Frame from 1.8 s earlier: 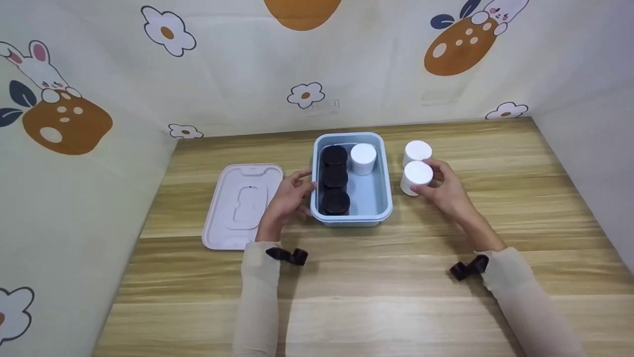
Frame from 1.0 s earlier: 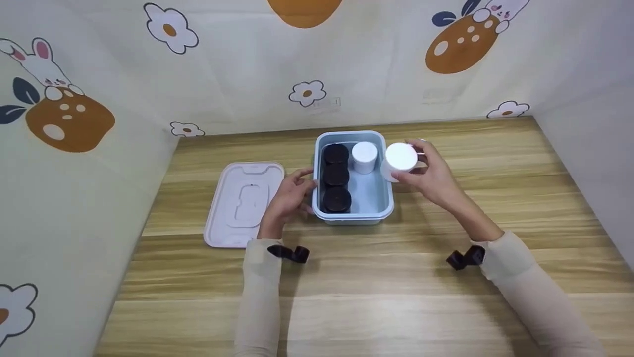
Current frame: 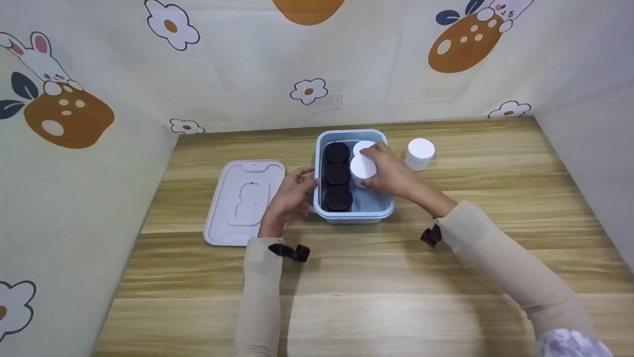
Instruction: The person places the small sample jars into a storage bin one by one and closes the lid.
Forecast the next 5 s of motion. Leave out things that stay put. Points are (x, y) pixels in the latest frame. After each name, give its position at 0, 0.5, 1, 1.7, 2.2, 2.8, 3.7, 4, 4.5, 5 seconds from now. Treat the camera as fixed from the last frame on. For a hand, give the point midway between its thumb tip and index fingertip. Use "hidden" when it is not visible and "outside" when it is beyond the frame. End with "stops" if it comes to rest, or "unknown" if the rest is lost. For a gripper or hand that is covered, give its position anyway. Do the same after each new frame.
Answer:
white sample jar: (420, 154) (420, 154) (420, 154) (420, 154) (420, 154) (419, 153) (410, 145) (398, 151) (377, 178) (372, 191)
right hand: (358, 170) (360, 176) (365, 173) (371, 170) (406, 143) (414, 150) (405, 144) (392, 150) (371, 180) (364, 193)

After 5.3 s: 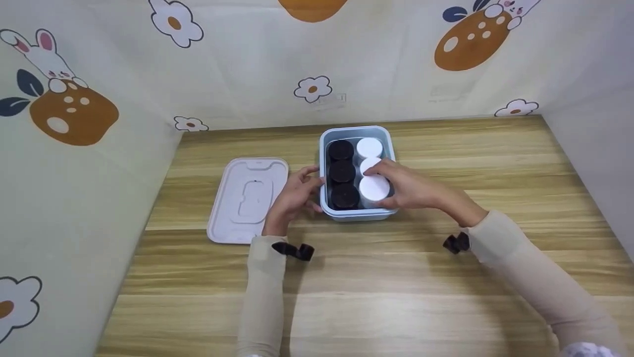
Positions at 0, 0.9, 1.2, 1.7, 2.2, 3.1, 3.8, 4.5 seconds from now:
white plastic bin lid: (248, 200) (248, 200) (248, 200) (246, 201) (250, 200) (278, 200) (304, 195) (337, 160)
left hand: (320, 176) (290, 181) (238, 194) (199, 204) (209, 215) (244, 201) (290, 188) (301, 174)
right hand: (368, 193) (344, 200) (306, 236) (283, 223) (280, 225) (264, 187) (297, 184) (369, 158)

